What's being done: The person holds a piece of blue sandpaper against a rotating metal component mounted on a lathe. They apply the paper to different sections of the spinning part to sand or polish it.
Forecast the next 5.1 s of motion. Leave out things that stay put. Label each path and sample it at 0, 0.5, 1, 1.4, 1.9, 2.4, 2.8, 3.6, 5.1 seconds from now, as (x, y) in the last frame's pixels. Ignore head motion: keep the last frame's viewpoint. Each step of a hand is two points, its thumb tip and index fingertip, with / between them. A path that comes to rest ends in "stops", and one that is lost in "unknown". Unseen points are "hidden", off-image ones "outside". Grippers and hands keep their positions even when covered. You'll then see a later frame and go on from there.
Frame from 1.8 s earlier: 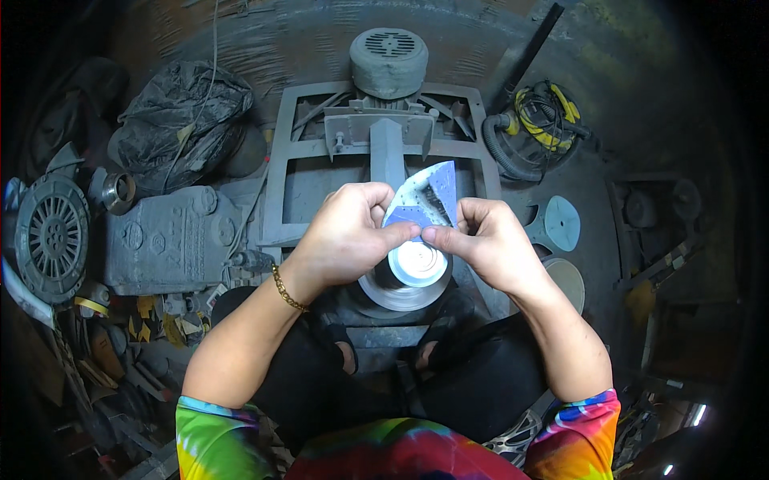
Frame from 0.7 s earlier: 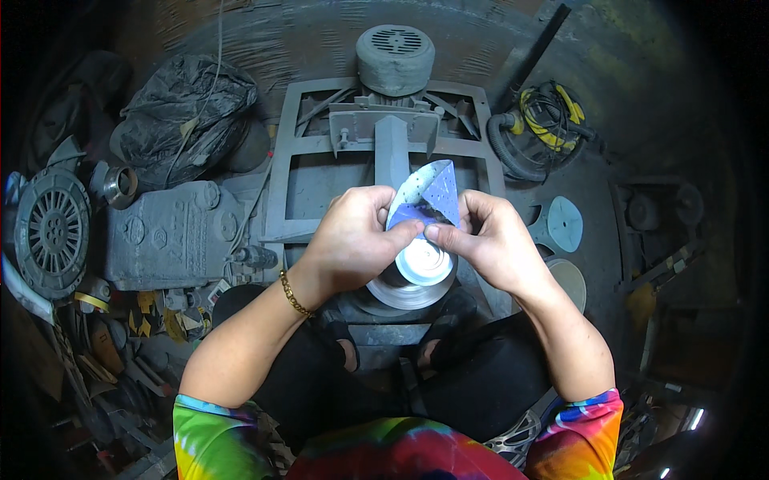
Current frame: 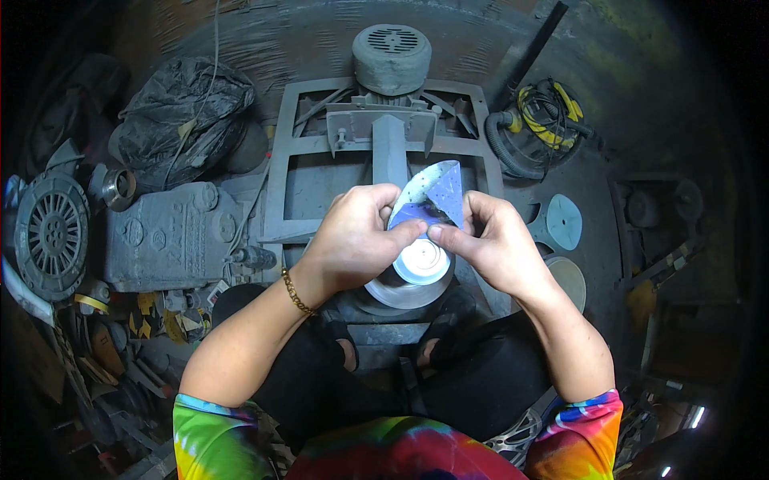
blue perforated sandpaper: (430, 198) (416, 201) (419, 199) (424, 198) (431, 197) (428, 198) (423, 200) (445, 201) (447, 200)
left hand: (418, 229)/(413, 223) (409, 230)/(396, 229) (405, 232)/(399, 228) (413, 230)/(409, 224) (420, 230)/(416, 223) (416, 231)/(411, 226) (410, 234)/(407, 230) (428, 229)/(412, 224) (420, 231)/(407, 233)
right hand: (433, 234)/(454, 237) (420, 237)/(444, 239) (422, 234)/(442, 235) (428, 234)/(448, 235) (433, 234)/(456, 237) (429, 235)/(453, 237) (426, 236)/(450, 237) (442, 235)/(463, 240) (433, 234)/(441, 227)

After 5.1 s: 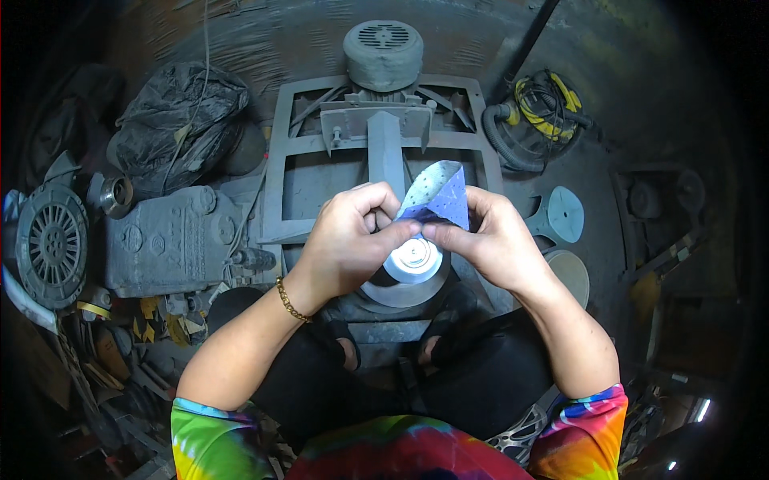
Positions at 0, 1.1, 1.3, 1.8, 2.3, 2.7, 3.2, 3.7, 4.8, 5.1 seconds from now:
blue perforated sandpaper: (437, 196) (438, 200) (440, 200) (445, 199) (448, 197) (445, 174) (448, 167) (427, 174) (424, 123) (371, 153)
left hand: (411, 228)/(397, 231) (414, 232)/(398, 229) (414, 233)/(400, 229) (420, 234)/(403, 227) (426, 228)/(411, 223) (425, 205)/(416, 206) (424, 178)/(428, 192) (398, 192)/(401, 161) (380, 216)/(364, 186) (401, 183)/(406, 175)
right hand: (423, 231)/(433, 223) (428, 236)/(432, 228) (428, 235)/(432, 226) (435, 235)/(440, 227) (440, 231)/(442, 222) (454, 213)/(477, 180) (441, 216)/(455, 167) (421, 201)/(438, 176) (464, 136)/(466, 131) (426, 194)/(429, 184)

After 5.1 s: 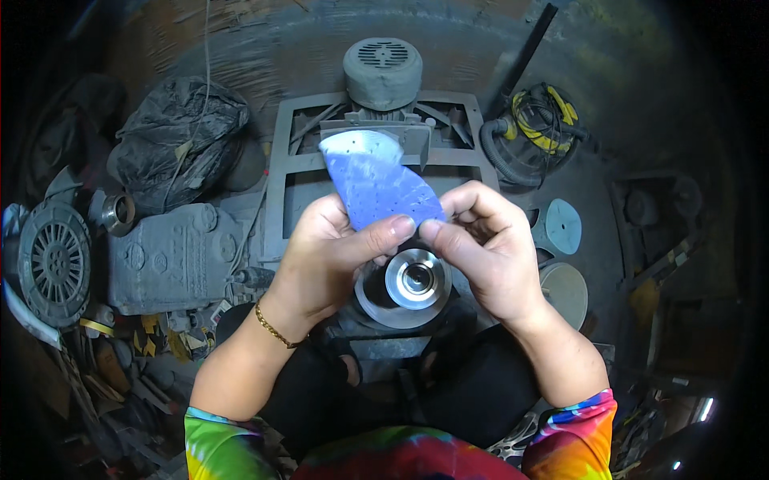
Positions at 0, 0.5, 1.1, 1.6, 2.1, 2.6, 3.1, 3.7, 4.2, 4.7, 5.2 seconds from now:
blue perforated sandpaper: (376, 185) (413, 243) (422, 255) (425, 266) (427, 252) (416, 233) (395, 199) (388, 191) (360, 188) (410, 215) (381, 256)
left hand: (406, 217)/(411, 206) (419, 282)/(421, 268) (407, 288)/(414, 265) (402, 290)/(411, 279) (408, 284)/(413, 265) (416, 273)/(426, 252) (380, 214)/(395, 209) (359, 202)/(360, 166) (358, 211)/(343, 187) (391, 258)/(392, 229) (388, 244)/(376, 224)
right hand: (431, 226)/(432, 215) (436, 289)/(435, 280) (442, 280)/(439, 267) (454, 277)/(443, 268) (443, 283)/(436, 265) (439, 284)/(440, 273) (435, 277)/(436, 217) (433, 245)/(443, 243) (432, 252)/(445, 206) (416, 254)/(437, 189) (395, 265)/(397, 233)

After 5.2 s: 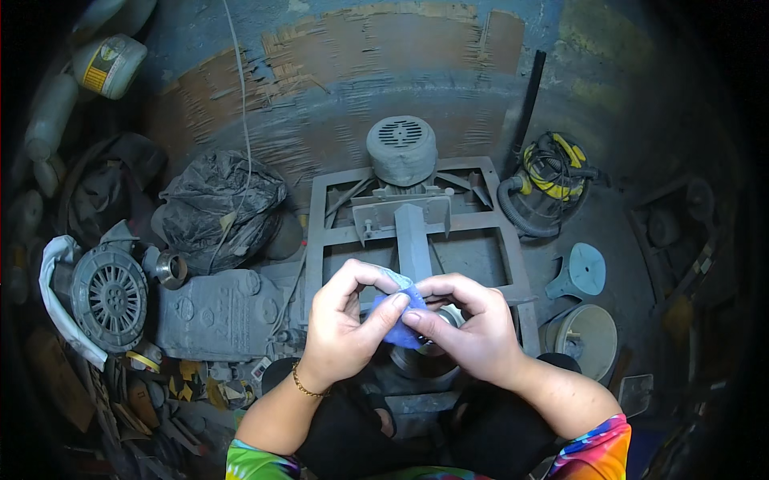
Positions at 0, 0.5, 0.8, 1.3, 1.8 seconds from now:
blue perforated sandpaper: (400, 312) (398, 333) (407, 281) (380, 295) (377, 319)
left hand: (404, 303)/(395, 288) (405, 315)/(400, 299) (395, 332)/(381, 243) (410, 314)/(395, 282) (410, 338)/(400, 319)
right hand: (411, 318)/(412, 295) (423, 310)/(424, 296) (460, 265)/(454, 256) (436, 308)/(438, 297) (442, 330)/(440, 312)

